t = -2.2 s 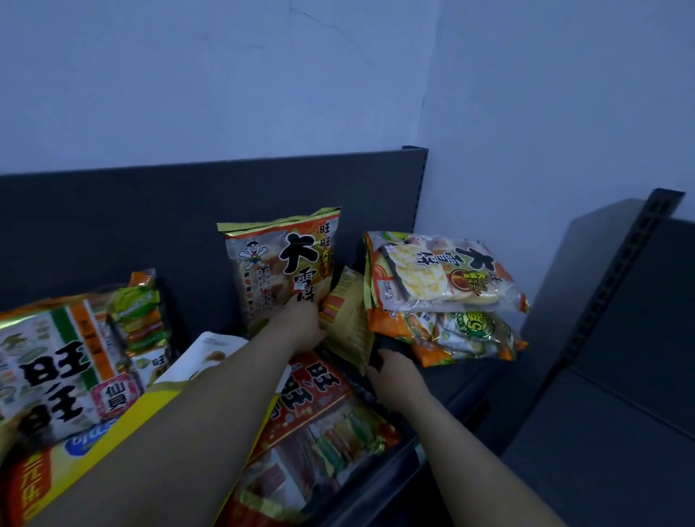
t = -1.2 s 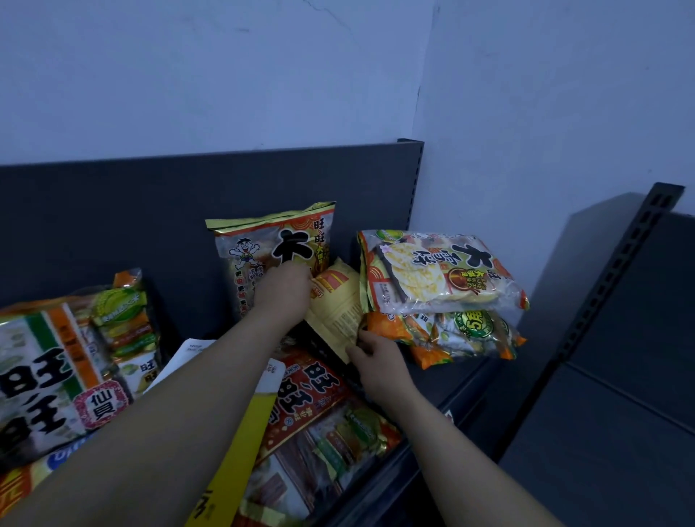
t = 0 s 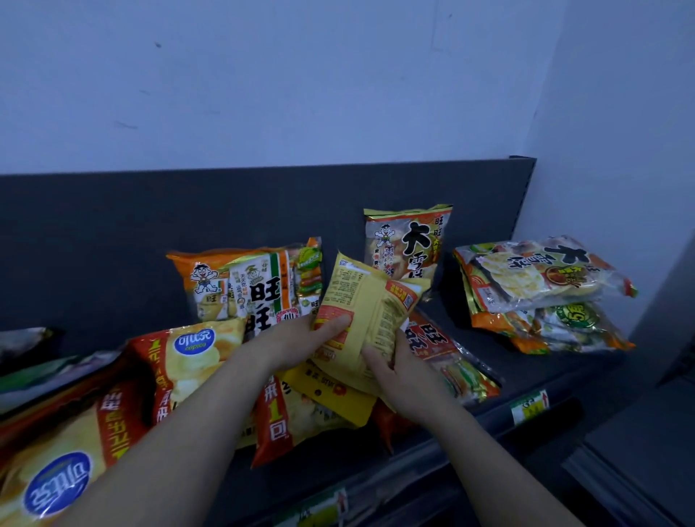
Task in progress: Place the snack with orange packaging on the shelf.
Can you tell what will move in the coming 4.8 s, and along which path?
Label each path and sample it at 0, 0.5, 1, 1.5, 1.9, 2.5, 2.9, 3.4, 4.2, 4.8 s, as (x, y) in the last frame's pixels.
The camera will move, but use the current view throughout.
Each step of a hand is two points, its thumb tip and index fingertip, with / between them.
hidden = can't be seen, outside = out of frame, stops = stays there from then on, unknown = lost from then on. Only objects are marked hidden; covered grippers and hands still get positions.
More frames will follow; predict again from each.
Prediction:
pale yellow snack bag: (363, 321) (347, 303) (155, 408) hidden hidden hidden hidden outside outside outside
yellow and white walnut pouch: (331, 391) (340, 384) (212, 510) outside hidden hidden hidden outside outside outside
left hand: (355, 311)/(334, 321) (346, 294)/(330, 303) (92, 489)/(63, 449) unknown
right hand: (362, 342)/(387, 323) (379, 314)/(370, 294) (201, 418)/(174, 407) unknown

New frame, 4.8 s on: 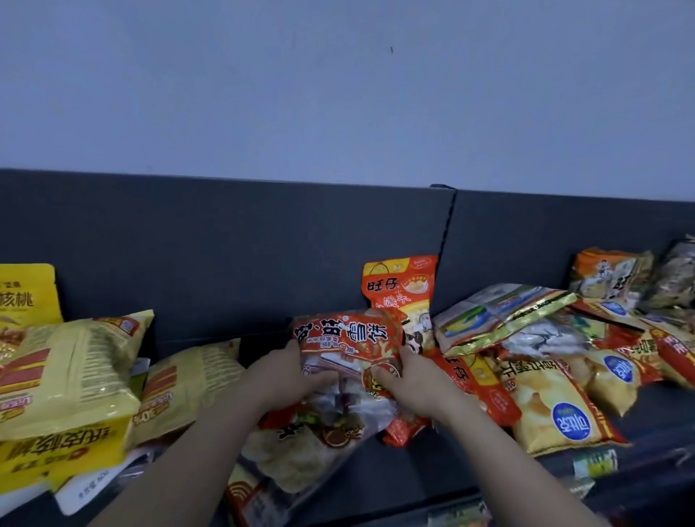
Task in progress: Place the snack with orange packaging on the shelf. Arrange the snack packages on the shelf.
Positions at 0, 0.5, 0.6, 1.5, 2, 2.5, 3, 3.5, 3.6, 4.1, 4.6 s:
red and clear rice cracker bag: (347, 364) (366, 360) (379, 350) (694, 362) outside outside outside outside outside outside outside
left hand: (345, 375)/(311, 347) (359, 363)/(331, 326) (373, 358)/(347, 316) outside/(679, 316) outside outside outside outside outside (686, 329)/(639, 308) (646, 336)/(579, 316)
right hand: (369, 367)/(387, 358) (403, 355)/(402, 356) (428, 356)/(417, 352) outside outside outside outside outside outside outside (694, 343)/(678, 325)

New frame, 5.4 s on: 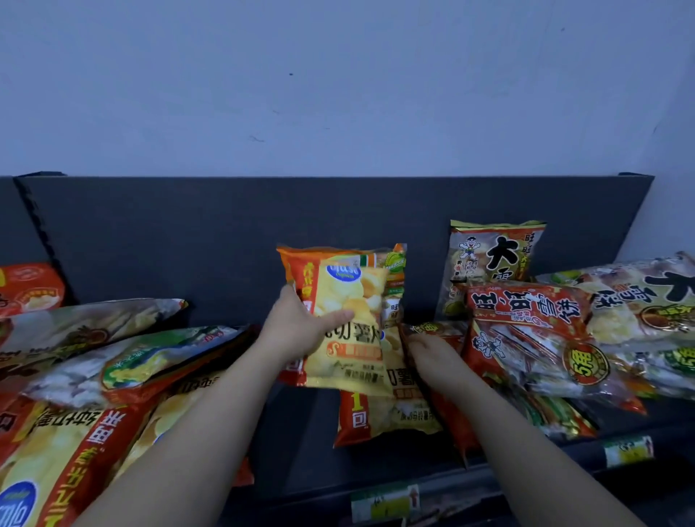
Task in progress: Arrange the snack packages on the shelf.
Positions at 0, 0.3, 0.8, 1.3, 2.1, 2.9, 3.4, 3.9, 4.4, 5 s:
yellow and red potato chip bag: (342, 324) (367, 359) (360, 361) (347, 377) outside hidden outside outside outside outside
yellow and red potato chip bag: (386, 404) (374, 429) (371, 430) (356, 457) outside outside outside outside outside outside
left hand: (352, 311)/(311, 294) (368, 347)/(362, 342) (357, 352)/(359, 360) (352, 372)/(336, 359) outside unknown
right hand: (407, 342)/(397, 356) (377, 333)/(381, 348) (363, 336)/(367, 345) (356, 354)/(351, 363) outside/(4, 508) unknown

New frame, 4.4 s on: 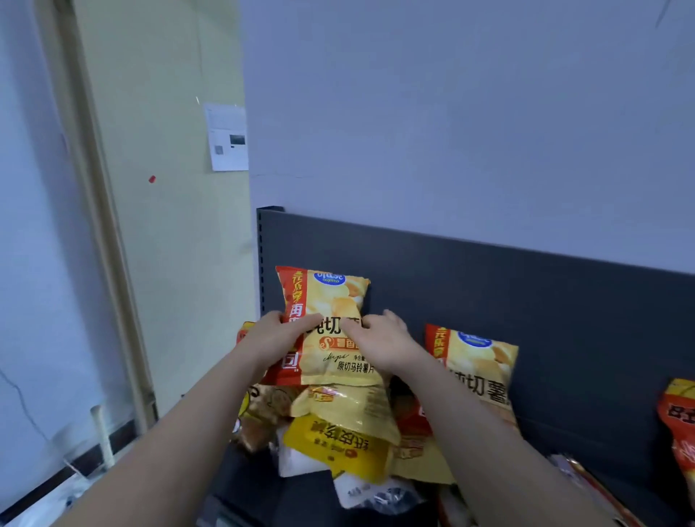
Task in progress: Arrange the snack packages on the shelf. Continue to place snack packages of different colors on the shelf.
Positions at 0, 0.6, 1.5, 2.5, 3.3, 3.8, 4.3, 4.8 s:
yellow and red potato chip bag: (324, 328) (288, 351) (285, 344) stops
clear bag of large snow rice crackers: (581, 489) (581, 489) outside outside outside hidden hidden hidden
left hand: (327, 314)/(307, 325) (276, 327)/(265, 349) (503, 486)/(477, 465) outside outside unknown
right hand: (342, 316)/(356, 329) (311, 344)/(329, 357) (582, 498)/(605, 505) outside unknown

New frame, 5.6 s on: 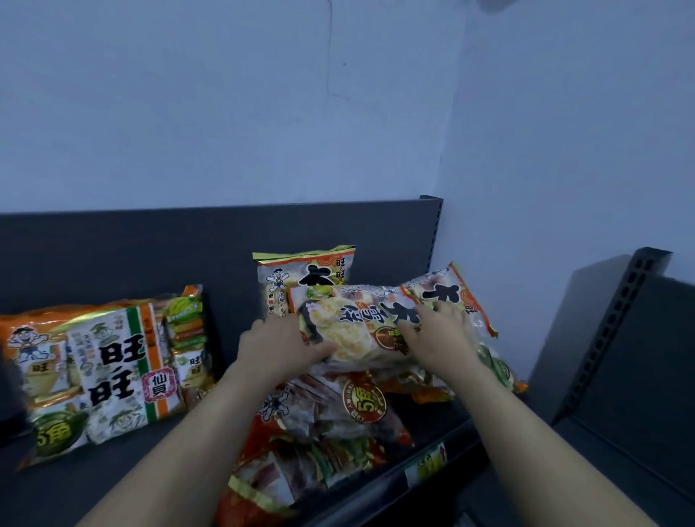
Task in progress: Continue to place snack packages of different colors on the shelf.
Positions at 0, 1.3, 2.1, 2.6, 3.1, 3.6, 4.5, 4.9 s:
clear bag of large snow rice crackers: (356, 324) hidden hidden (242, 346) stops
left hand: (345, 340)/(302, 345) outside outside outside unknown
right hand: (401, 318)/(414, 312) outside outside outside unknown

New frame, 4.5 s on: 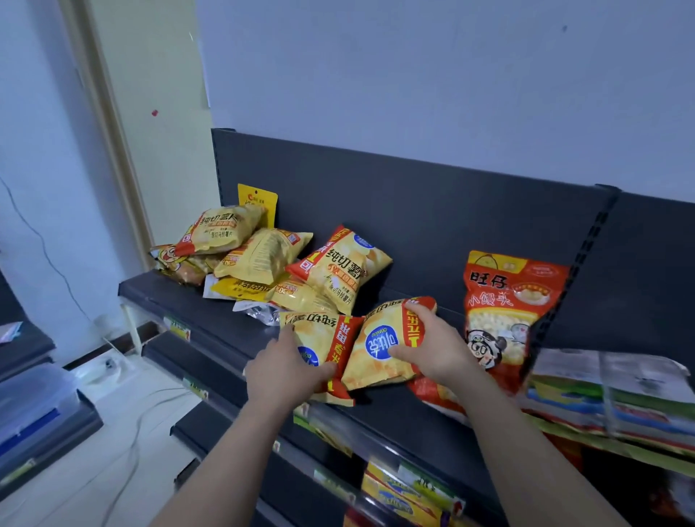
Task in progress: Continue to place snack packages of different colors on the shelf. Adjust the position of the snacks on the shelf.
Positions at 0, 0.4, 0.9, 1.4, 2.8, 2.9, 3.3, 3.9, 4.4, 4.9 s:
yellow and red potato chip bag: (386, 342) (386, 324) (398, 310) (398, 310) (398, 310) (398, 310) (398, 310) (398, 310) hidden hidden
red Wangzai mini bun bag: (440, 393) (440, 393) (440, 393) (492, 414) (434, 397) (428, 391) (440, 374) (440, 374) (440, 374) hidden
white, green and gold snack bag: (610, 400) (610, 400) (610, 400) (594, 393) (630, 413) (630, 413) (630, 413) (622, 416) outside hidden
left hand: (339, 362)/(297, 334) (354, 348)/(306, 311) (388, 335)/(356, 297) (475, 404)/(454, 368) (418, 399)/(417, 359) (410, 393)/(412, 355) (424, 364)/(428, 334) (596, 412)/(569, 405) outside unknown
right hand: (389, 348)/(407, 301) (390, 333)/(404, 298) (440, 340)/(464, 312) (569, 401)/(591, 374) (461, 409)/(461, 392) (451, 406)/(452, 393) (479, 376)/(482, 360) (671, 427)/outside outside unknown

